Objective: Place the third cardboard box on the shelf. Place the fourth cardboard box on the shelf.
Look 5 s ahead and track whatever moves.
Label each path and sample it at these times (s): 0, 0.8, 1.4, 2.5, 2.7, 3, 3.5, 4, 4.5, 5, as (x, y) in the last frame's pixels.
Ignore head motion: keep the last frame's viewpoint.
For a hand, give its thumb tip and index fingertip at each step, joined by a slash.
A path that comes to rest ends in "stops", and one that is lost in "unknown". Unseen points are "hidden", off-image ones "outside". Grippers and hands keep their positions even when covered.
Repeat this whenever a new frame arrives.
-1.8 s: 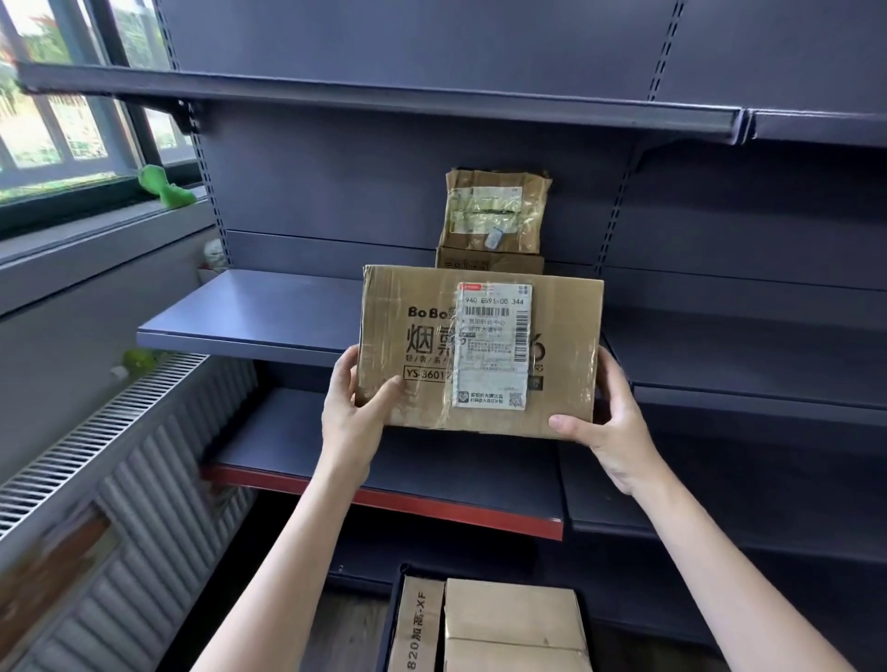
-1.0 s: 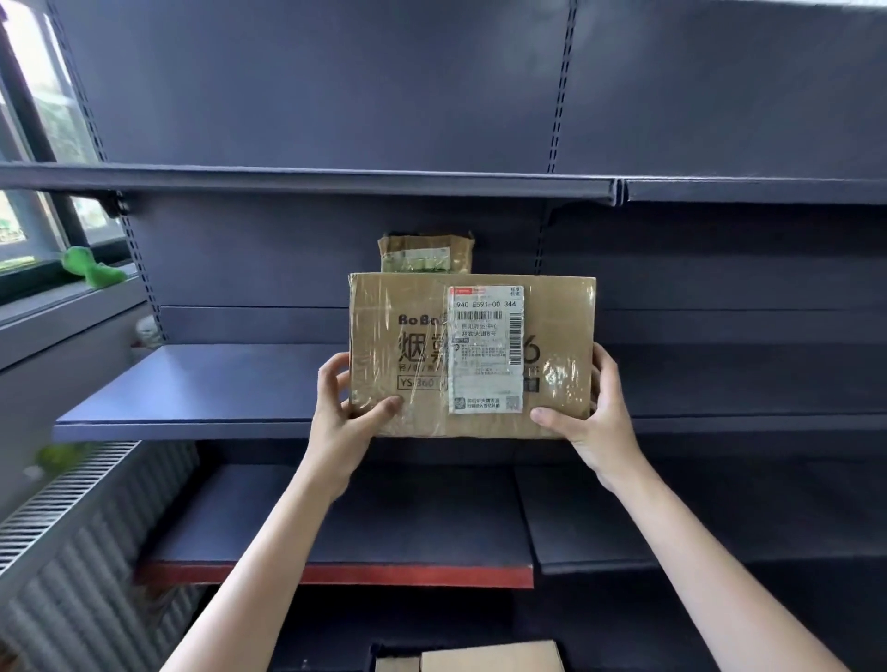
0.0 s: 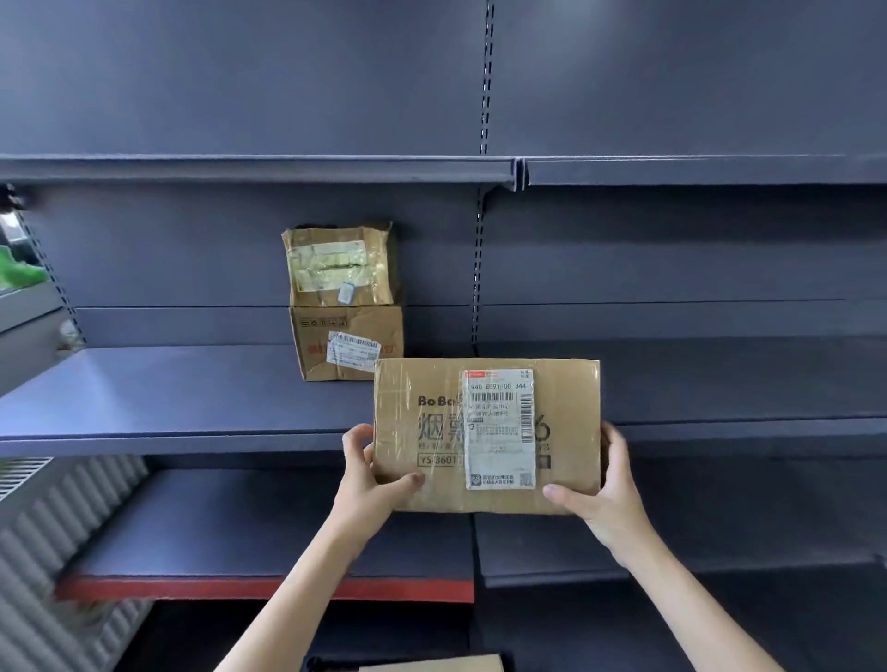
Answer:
small BoBo cardboard box with shipping label: (488, 435) (505, 381) (496, 346) (484, 325) stops
left hand: (422, 477)/(385, 430) (451, 423)/(422, 386) (456, 384)/(426, 339) (448, 360)/(416, 325) (445, 359)/(416, 334) (441, 369)/(422, 342) (451, 402)/(427, 366) (453, 419)/(426, 375) (404, 543)/(374, 494) outside/(245, 637)
right hand: (537, 493)/(591, 420) (539, 433)/(579, 380) (530, 388)/(564, 340) (510, 362)/(541, 324) (510, 360)/(541, 325) (514, 365)/(550, 329) (529, 386)/(554, 345) (540, 406)/(565, 363) (533, 519)/(553, 463) outside/(459, 626)

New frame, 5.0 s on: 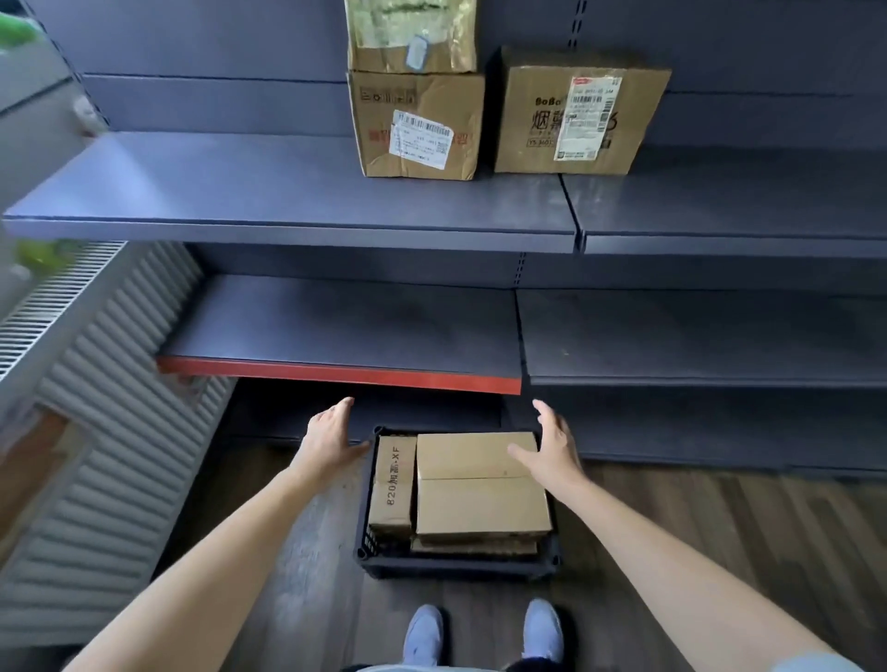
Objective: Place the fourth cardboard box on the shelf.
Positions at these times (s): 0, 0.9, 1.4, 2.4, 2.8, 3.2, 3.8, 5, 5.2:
large PICO cardboard box: (481, 484) (481, 484) (481, 484) (474, 482) (475, 481) (478, 477) (478, 440) (480, 252) (494, 248)
left hand: (369, 441)/(347, 398) (396, 535)/(380, 501) (429, 534)/(409, 496) (427, 540)/(409, 500) (429, 537)/(409, 495) (437, 507)/(419, 479) (433, 438)/(410, 409) (360, 171)/(343, 144) (368, 159)/(359, 131)
right hand: (509, 446)/(532, 402) (519, 530)/(547, 495) (522, 544)/(548, 506) (510, 548)/(544, 519) (514, 544)/(546, 516) (517, 516)/(549, 490) (535, 443)/(564, 417) (606, 164)/(661, 135) (623, 158)/(678, 130)

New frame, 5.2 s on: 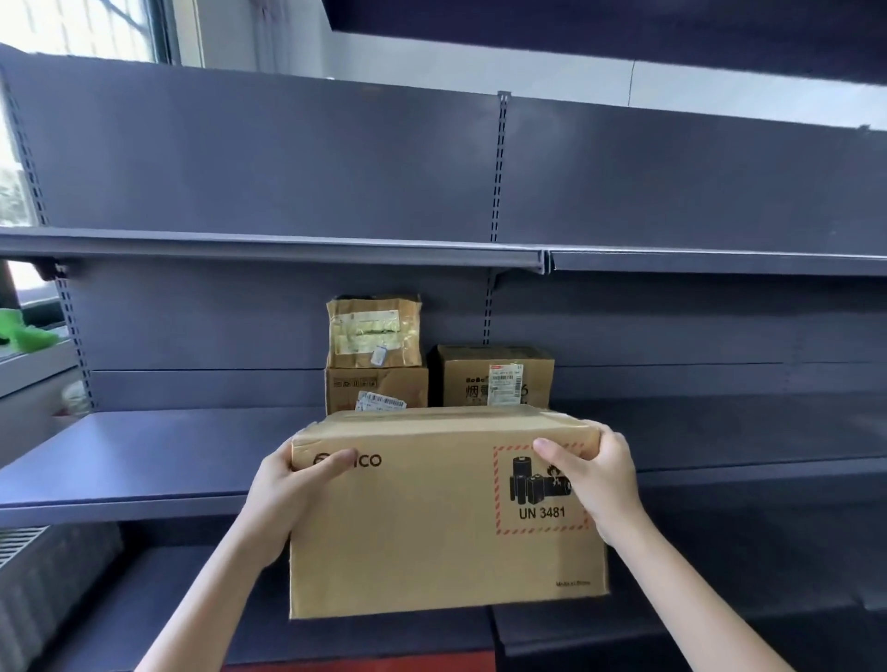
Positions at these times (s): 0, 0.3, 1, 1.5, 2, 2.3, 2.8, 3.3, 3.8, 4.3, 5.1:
large PICO cardboard box: (449, 510) (457, 496) (477, 487) (584, 487) (694, 513) (705, 495) (701, 472) (734, 446) (772, 426) (721, 410) (683, 398)
left hand: (354, 457)/(345, 433) (367, 448)/(355, 425) (393, 431)/(382, 417) (515, 432)/(495, 415) (646, 476)/(608, 446) (668, 460)/(618, 426) (657, 440)/(623, 412) (712, 422)/(659, 398) (766, 410)/(698, 387) (728, 397)/(666, 374) (685, 393)/(643, 367)
right hand: (529, 442)/(560, 419) (536, 432)/(565, 410) (554, 429)/(591, 410) (682, 443)/(712, 423) (804, 462)/(814, 438) (815, 453)/(826, 431) (800, 440)/(812, 416) (832, 414)/(833, 391) (880, 400)/(853, 379) (785, 401)/(796, 379) (736, 394)/(749, 372)

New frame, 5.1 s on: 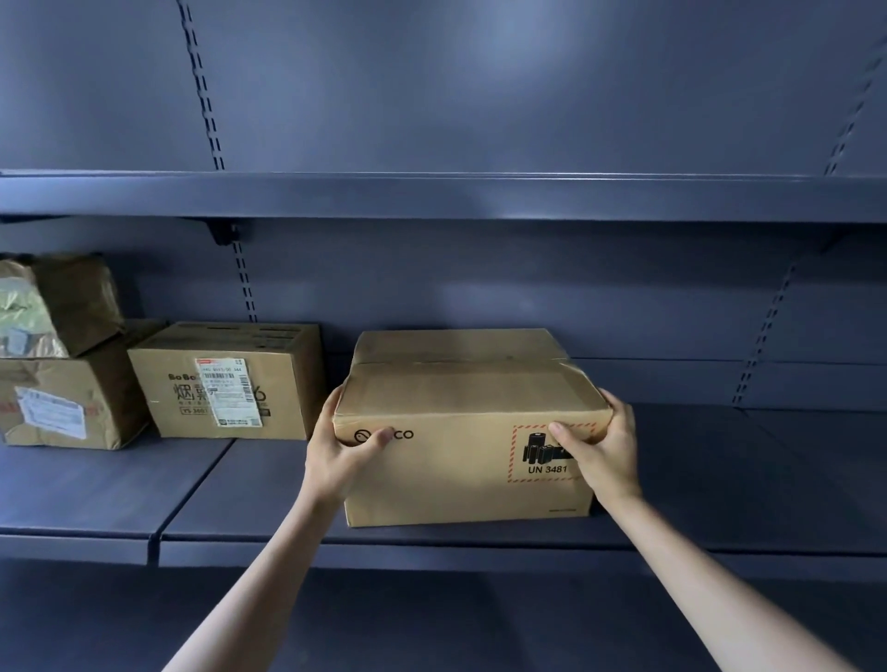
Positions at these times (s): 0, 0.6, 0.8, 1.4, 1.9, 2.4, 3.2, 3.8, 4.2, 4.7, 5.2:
large PICO cardboard box: (468, 425) (486, 431) (486, 437) (498, 447) (495, 444) (497, 446) (499, 449) (525, 462) (516, 459) (484, 462) (471, 446)
left hand: (392, 434)/(359, 379) (432, 452)/(369, 401) (446, 470)/(383, 410) (472, 513)/(412, 428) (380, 417)/(356, 376) (386, 432)/(359, 375) (407, 456)/(375, 394) (455, 494)/(399, 425) (433, 526)/(399, 446) (404, 561)/(361, 474) (390, 530)/(358, 455)
right hand: (547, 427)/(589, 390) (575, 431)/(634, 390) (564, 443)/(624, 391) (492, 477)/(529, 423) (495, 475)/(527, 429) (523, 481)/(551, 433) (546, 488)/(570, 434) (588, 564)/(645, 499) (593, 557)/(646, 483) (568, 547)/(617, 470) (550, 517)/(589, 441)

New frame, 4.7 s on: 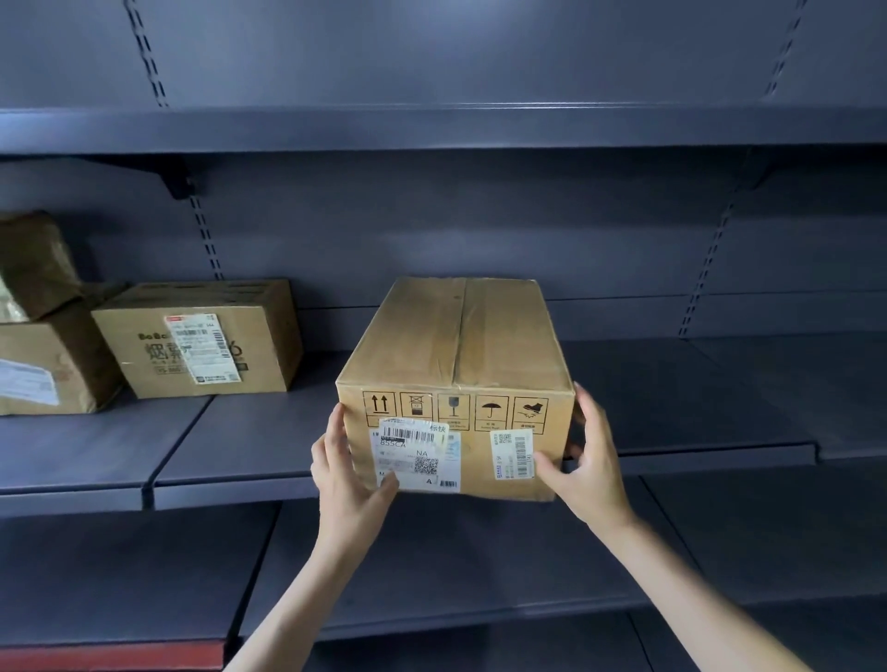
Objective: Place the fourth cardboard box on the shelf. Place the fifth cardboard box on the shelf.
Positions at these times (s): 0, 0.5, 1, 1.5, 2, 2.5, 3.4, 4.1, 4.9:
large PICO cardboard box: (456, 388) (444, 377) (449, 369) (425, 372) (393, 372) (394, 372) (393, 382) (393, 382) hidden
left hand: (389, 479)/(343, 406) (374, 455)/(339, 391) (369, 432)/(338, 377) (343, 436)/(310, 380) (309, 439)/(279, 384) (312, 439)/(280, 382) outside/(258, 634) outside outside
right hand: (532, 453)/(571, 380) (517, 431)/(548, 363) (522, 421)/(553, 355) (498, 424)/(525, 356) (470, 421)/(495, 356) (467, 424)/(497, 359) outside/(517, 646) outside outside

